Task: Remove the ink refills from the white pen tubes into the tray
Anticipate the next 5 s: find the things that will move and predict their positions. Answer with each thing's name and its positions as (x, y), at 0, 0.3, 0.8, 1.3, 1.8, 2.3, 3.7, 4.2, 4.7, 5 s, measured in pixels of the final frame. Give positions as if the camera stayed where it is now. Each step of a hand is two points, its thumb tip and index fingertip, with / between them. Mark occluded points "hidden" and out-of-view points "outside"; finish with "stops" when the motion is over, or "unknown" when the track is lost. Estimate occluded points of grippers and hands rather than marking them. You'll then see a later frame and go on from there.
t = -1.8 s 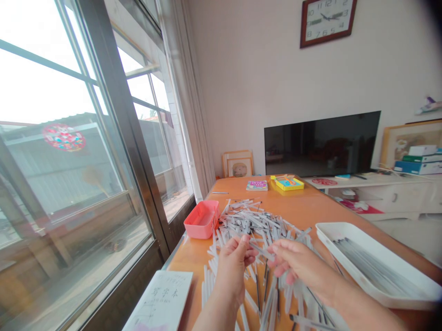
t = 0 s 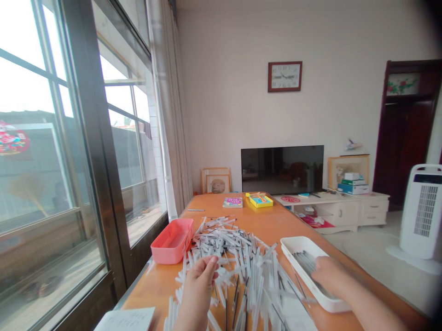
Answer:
white pen tube with dark refill: hidden hidden hidden hidden (230, 264) (227, 262) (244, 243) (244, 229) (237, 239) (235, 242)
left hand: (218, 257)/(219, 263) (218, 257)/(217, 262) (203, 254)/(201, 256) (196, 254)/(196, 256) (201, 255)/(200, 257) (202, 253)/(206, 259) (206, 253)/(209, 248) (235, 269)/(241, 260) (234, 268)/(242, 266) (232, 268)/(239, 264)

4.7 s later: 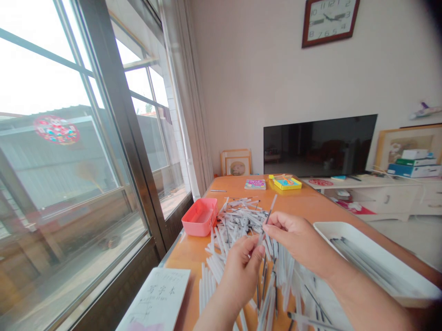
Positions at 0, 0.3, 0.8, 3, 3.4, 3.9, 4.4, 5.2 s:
small translucent pen cap: (261, 238) (259, 239) (245, 227) (218, 221) (219, 221) (219, 220) (219, 221) (223, 223)
left hand: (266, 246)/(274, 245) (264, 246)/(270, 243) (251, 237)/(251, 227) (223, 226)/(226, 221) (225, 226)/(227, 222) (225, 225)/(226, 222) (226, 225)/(226, 223) (229, 226)/(230, 224)
right hand: (266, 226)/(269, 234) (267, 224)/(264, 229) (274, 226)/(269, 225) (275, 251)/(271, 255) (284, 245)/(280, 247) (278, 242)/(272, 241) (252, 230)/(253, 226) (250, 227)/(251, 223)

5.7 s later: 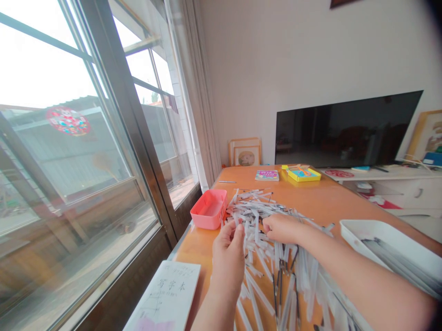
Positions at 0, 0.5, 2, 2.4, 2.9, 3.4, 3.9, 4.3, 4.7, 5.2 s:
white pen tube: (262, 228) (263, 219) (299, 243) (295, 244) (294, 246) (293, 249) (293, 251) (289, 243) stops
left hand: (244, 225)/(245, 220) (248, 227)/(246, 220) (296, 259)/(304, 250) (293, 258)/(300, 246) (293, 259)/(304, 245) (290, 261)/(301, 246) (290, 262)/(300, 263) (286, 260)/(296, 258) stops
right hand: (271, 234)/(269, 234) (267, 224)/(269, 222) (311, 243)/(306, 243) (306, 245)/(302, 248) (305, 248)/(300, 251) (303, 250)/(298, 253) (297, 247)/(308, 260) (294, 241)/(301, 253) stops

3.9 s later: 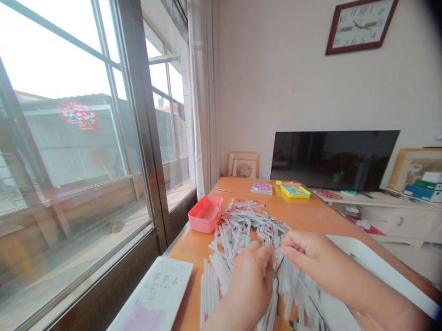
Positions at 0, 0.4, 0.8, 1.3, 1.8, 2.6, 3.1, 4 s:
white pen tube: (278, 252) (275, 245) (274, 246) (274, 246) (274, 247) (276, 246) (279, 241) hidden
left hand: (275, 260)/(283, 263) (272, 259)/(280, 258) (270, 258)/(278, 258) (270, 258)/(278, 257) (270, 260)/(278, 262) (270, 259)/(274, 266) (253, 237)/(252, 239) (243, 227)/(242, 232)
right hand: (281, 248)/(289, 260) (279, 243)/(284, 254) (278, 242)/(285, 256) (280, 242)/(284, 255) (278, 243)/(290, 257) (277, 238)/(294, 254) (281, 233)/(289, 248) (262, 262)/(264, 266)

